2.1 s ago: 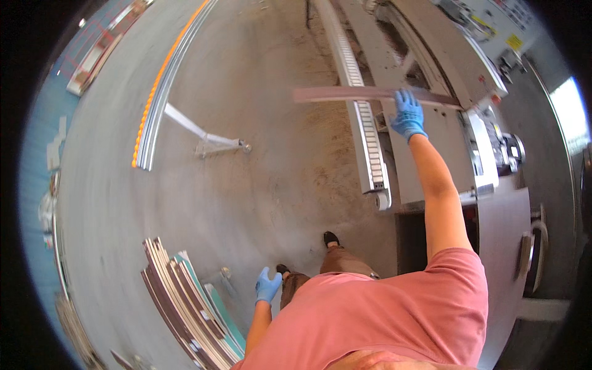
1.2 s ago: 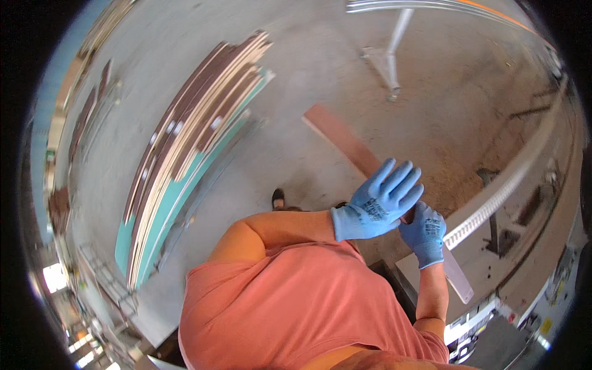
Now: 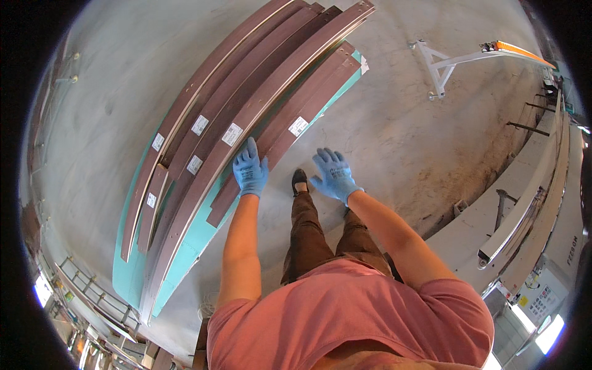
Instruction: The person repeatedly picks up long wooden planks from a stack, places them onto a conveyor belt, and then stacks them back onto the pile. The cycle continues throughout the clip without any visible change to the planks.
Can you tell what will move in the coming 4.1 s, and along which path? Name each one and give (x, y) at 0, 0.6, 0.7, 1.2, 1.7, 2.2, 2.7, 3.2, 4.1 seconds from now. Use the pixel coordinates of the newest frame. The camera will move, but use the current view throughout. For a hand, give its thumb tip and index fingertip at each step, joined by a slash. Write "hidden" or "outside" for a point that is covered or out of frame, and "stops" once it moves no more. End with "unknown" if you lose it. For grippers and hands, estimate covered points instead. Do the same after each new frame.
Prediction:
medium-length brown plank: (273, 134) (280, 119) (278, 119) (283, 114) (287, 106) stops
short brown plank: hidden hidden hidden hidden (527, 271) (527, 271) (511, 280) (490, 318) (432, 352)
left hand: (265, 159)/(249, 137) (267, 148)/(250, 130) (265, 148)/(249, 130) (273, 167)/(255, 149) (353, 209)/(342, 201) (384, 218)/(379, 215) (390, 210)/(388, 209) (396, 212)/(392, 202) (389, 261)/(382, 254)
right hand: (314, 178)/(316, 157) (321, 208)/(323, 192) (323, 209)/(325, 193) (353, 214)/(356, 206) (457, 241)/(460, 238) (500, 256)/(495, 255) (500, 251)/(497, 248) (460, 288)/(459, 284) (404, 353)/(405, 353)

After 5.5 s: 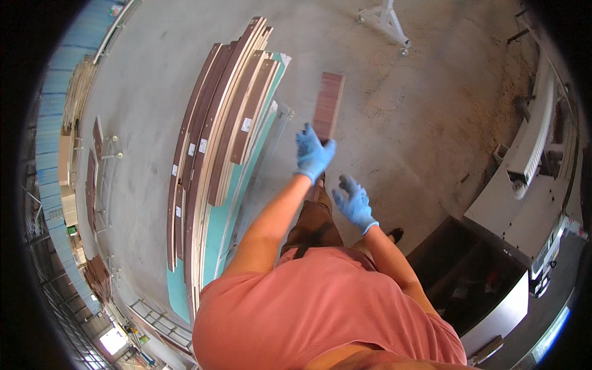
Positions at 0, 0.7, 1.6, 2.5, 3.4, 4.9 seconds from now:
short brown plank: (324, 125) (262, 85) (257, 101) stops
medium-length brown plank with label: hidden hidden (558, 103) (544, 137) (527, 132) (230, 120)
left hand: (331, 140)/(308, 123) (262, 99)/(253, 91) (287, 104)/(279, 98) (336, 205)/(323, 201) (360, 200)/(350, 193) (241, 155)/(225, 149)
right hand: (335, 192)/(343, 178) (323, 200)/(331, 198) (356, 195)/(361, 193) (539, 172)/(552, 165) (536, 176)/(543, 168) (239, 126)/(232, 123)

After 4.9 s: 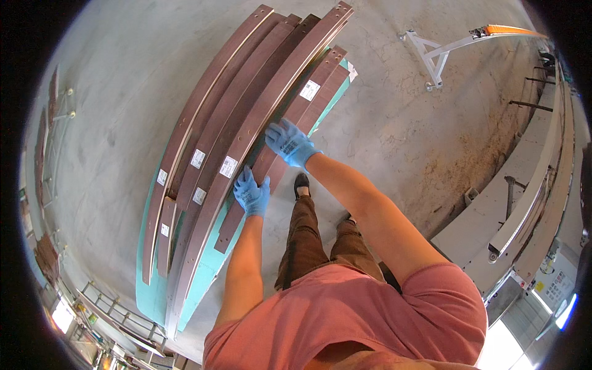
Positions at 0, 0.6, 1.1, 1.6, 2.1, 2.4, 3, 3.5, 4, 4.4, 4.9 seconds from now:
medium-length brown plank with label: (279, 142) (275, 137) (282, 118) (274, 132) stops
short brown plank with label: hidden hidden (534, 220) (534, 220) (534, 220) (511, 237) (507, 248) (443, 199) (309, 131) (306, 122) (310, 119)
left hand: (267, 178)/(245, 165) (260, 180)/(237, 170) (266, 192)/(245, 175) (385, 219)/(375, 200) (383, 203)/(374, 201) (417, 220)/(408, 220) (496, 259)/(509, 246) (407, 221)/(403, 209) (300, 161)/(281, 152) (293, 151)/(279, 147) (295, 147)/(280, 143)
right hand: (279, 147)/(269, 138) (277, 149)/(270, 141) (394, 205)/(402, 192) (488, 262)/(493, 261) (507, 252)/(501, 248) (515, 241)/(514, 235) (507, 246)/(506, 237) (428, 228)/(421, 217) (372, 241)/(371, 234) (372, 237)/(372, 231) (391, 232)/(388, 229)

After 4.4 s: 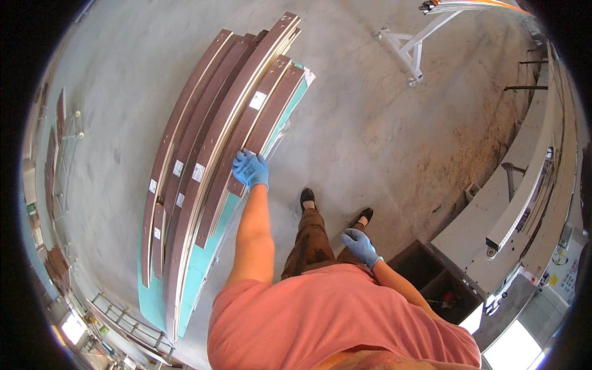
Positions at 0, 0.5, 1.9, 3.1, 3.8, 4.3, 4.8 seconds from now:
short brown plank with label: hidden hidden (550, 207) (519, 219) (503, 235) (316, 178) (260, 135)
left hand: (259, 156)/(245, 154) (261, 153)/(247, 150) (352, 216)/(341, 213) (378, 240)/(368, 244) (463, 240)/(462, 218) (299, 210)/(283, 193) (257, 172)/(238, 162)
right hand: (342, 236)/(345, 231) (362, 230)/(362, 228) (509, 226)/(508, 222) (525, 216)/(522, 210) (496, 233)/(495, 225) (307, 191)/(305, 186) (325, 230)/(328, 225)

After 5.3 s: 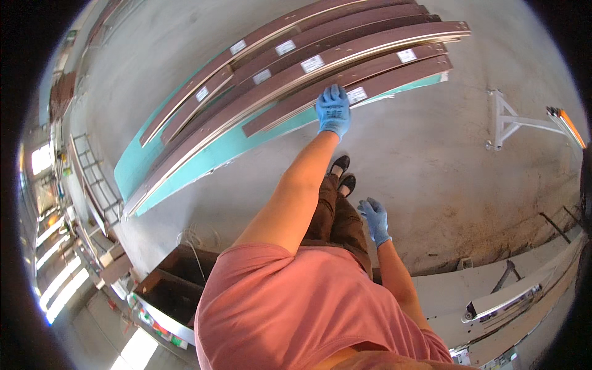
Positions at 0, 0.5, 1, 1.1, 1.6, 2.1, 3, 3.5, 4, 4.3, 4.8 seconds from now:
stack of long brown planks: (282, 80) (282, 80) (221, 129) (222, 130) (229, 134) (228, 134) (223, 129) (320, 70) stops
medium-length brown plank with label: hidden hidden hidden hidden hidden hidden hidden hidden (492, 320) (492, 320) (494, 307)
left hand: (346, 107)/(341, 89) (197, 170)/(216, 170) (177, 169)/(189, 162) (178, 164)/(188, 159) (201, 171)/(198, 169) (182, 162)/(189, 156) (176, 160)/(184, 153) (189, 161)/(200, 164) (281, 155)/(280, 158) (359, 187)/(352, 183) (410, 189)/(399, 179)
right hand: (364, 202)/(367, 199) (291, 175)/(294, 171) (246, 133)/(248, 131) (250, 132)/(252, 131) (252, 134)/(256, 133) (256, 143)/(260, 141) (242, 141)/(244, 136) (239, 159)/(245, 161) (379, 245)/(379, 242) (445, 304)/(445, 302) (476, 316)/(484, 322)

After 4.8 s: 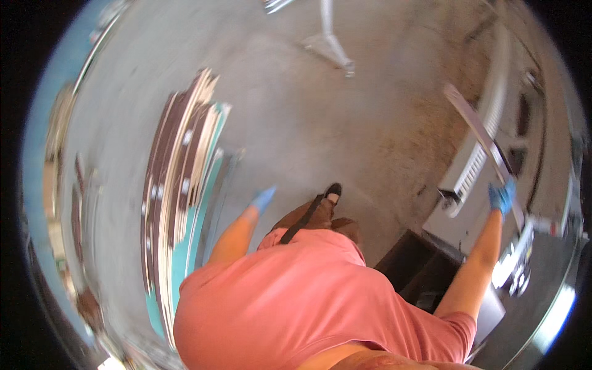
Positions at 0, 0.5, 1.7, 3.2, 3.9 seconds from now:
medium-length brown plank with label: (492, 153) (483, 141) (174, 184) (189, 167) (190, 166)
left hand: (275, 187)/(272, 189) (350, 183)/(342, 178) (188, 201)/(176, 194) (215, 184)/(206, 176) (277, 190)/(271, 190)
right hand: (492, 184)/(510, 175) (493, 174)/(499, 163) (212, 188)/(201, 171) (287, 202)/(294, 195) (451, 114)/(460, 104)

